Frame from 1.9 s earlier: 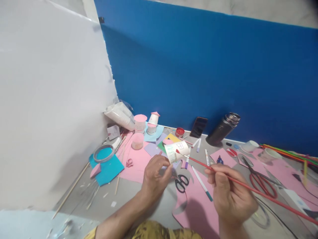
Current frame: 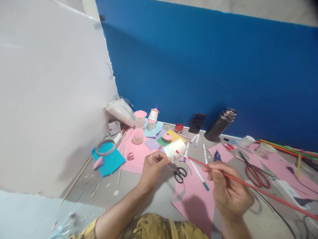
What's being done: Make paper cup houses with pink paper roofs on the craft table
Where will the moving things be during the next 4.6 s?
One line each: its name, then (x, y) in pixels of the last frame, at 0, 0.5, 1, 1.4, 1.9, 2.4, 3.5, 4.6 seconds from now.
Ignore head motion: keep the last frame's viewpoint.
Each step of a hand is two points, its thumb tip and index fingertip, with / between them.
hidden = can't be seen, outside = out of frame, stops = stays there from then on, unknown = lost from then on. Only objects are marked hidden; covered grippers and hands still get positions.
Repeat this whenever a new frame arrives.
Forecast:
white decorated paper cup: (175, 149) (176, 151) (176, 151) (176, 150) (176, 150) (174, 150) (173, 153) (162, 186)
long red paintbrush: (238, 181) (238, 181) (240, 181) (241, 180) (245, 181) (249, 186) (261, 186) (251, 193)
left hand: (171, 159)/(169, 164) (170, 156)/(167, 160) (168, 156)/(167, 157) (167, 155)/(168, 157) (166, 156)/(165, 158) (166, 157)/(167, 156) (167, 160)/(168, 158) (165, 168)/(160, 169)
right hand: (211, 170)/(207, 168) (211, 170)/(207, 168) (215, 171)/(211, 169) (215, 171)/(211, 168) (219, 170)/(215, 168) (222, 173)/(218, 170) (236, 175)/(231, 173) (236, 189)/(228, 188)

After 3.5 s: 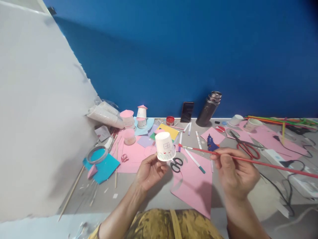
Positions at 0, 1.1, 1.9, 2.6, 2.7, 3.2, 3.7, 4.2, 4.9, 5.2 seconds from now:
white decorated paper cup: (165, 146) (154, 181) (155, 185) (157, 186) (157, 186) (157, 183) (160, 186) (165, 187) (169, 177) (165, 152)
long red paintbrush: (243, 160) (233, 169) (233, 167) (237, 169) (236, 169) (236, 170) (235, 169) (229, 167) (236, 165) (236, 161)
left hand: (160, 154)/(160, 152) (154, 163)/(152, 165) (154, 166)/(153, 169) (155, 167)/(155, 169) (155, 167)/(155, 169) (155, 165)/(154, 168) (157, 166)/(155, 169) (158, 167)/(158, 170) (158, 163)/(157, 166) (155, 152)/(155, 156)
right hand: (222, 155)/(217, 154) (220, 169)/(214, 169) (216, 166)/(211, 167) (222, 166)/(221, 170) (220, 167)/(219, 171) (219, 169)/(216, 173) (218, 166)/(215, 170) (210, 166)/(208, 169) (226, 161)/(224, 166) (226, 157)/(223, 159)

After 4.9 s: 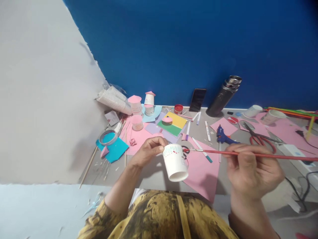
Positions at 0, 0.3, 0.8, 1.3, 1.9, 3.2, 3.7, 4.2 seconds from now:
white decorated paper cup: (175, 162) (171, 138) (169, 137) (167, 136) (167, 136) (172, 136) stops
long red paintbrush: (253, 155) (253, 152) (233, 159) (223, 159) (223, 157) (233, 160) (236, 161) (239, 162)
left hand: (165, 148)/(164, 151) (162, 138)/(161, 142) (167, 145)/(163, 149) (167, 145)/(164, 149) (167, 144)/(164, 148) (166, 144)/(162, 146) stops
right hand: (243, 150)/(238, 155) (242, 146)/(237, 148) (202, 147)/(203, 146) (190, 147)/(190, 145) (191, 146)/(190, 145) (200, 148)/(200, 148) (203, 149)/(203, 147) (206, 148)/(206, 147)

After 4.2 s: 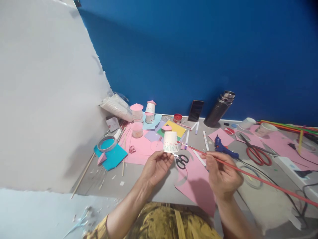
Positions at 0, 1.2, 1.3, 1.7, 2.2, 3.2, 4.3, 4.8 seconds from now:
white decorated paper cup: (170, 142) (169, 159) (161, 154) (151, 134) (158, 133) (152, 127) (170, 139) (161, 132)
long red paintbrush: (238, 170) (214, 190) (221, 189) (241, 174) (219, 122) (184, 101) stops
left hand: (164, 152)/(163, 153) (161, 168)/(162, 169) (156, 166)/(157, 166) (152, 144)/(152, 141) (158, 137)/(158, 135) (151, 134)/(150, 134) (162, 139)/(164, 140) (156, 136)/(156, 137)
right hand: (206, 155)/(206, 155) (196, 167)/(198, 153) (207, 168)/(204, 159) (221, 159)/(213, 153) (203, 123)/(202, 129) (179, 106)/(182, 104) (170, 129)/(172, 130) (188, 138)/(187, 142)

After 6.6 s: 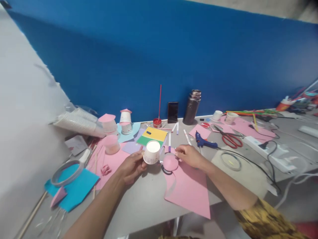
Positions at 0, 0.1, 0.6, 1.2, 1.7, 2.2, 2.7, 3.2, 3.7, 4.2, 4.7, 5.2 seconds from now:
blue hot glue gun: (203, 141) (203, 141) (202, 141) (220, 130) (182, 137) (179, 141) stops
right hand: (178, 152)/(177, 153) (190, 145)/(187, 145) (206, 145)/(204, 140) (218, 129)/(211, 135) (188, 139)/(177, 145) (183, 145)/(175, 153) (183, 144)/(176, 152) (183, 143)/(176, 151) (184, 142)/(177, 150) stops

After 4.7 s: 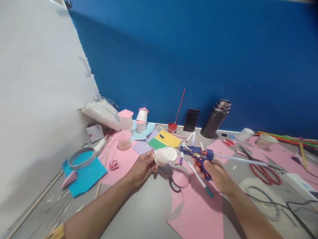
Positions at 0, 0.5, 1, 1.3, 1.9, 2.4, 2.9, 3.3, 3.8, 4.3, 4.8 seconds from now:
right hand: (203, 159)/(193, 167) (203, 160)/(193, 167) (203, 161)/(194, 169) (203, 162)/(194, 169) (203, 163)/(194, 170) (203, 164)/(195, 174) stops

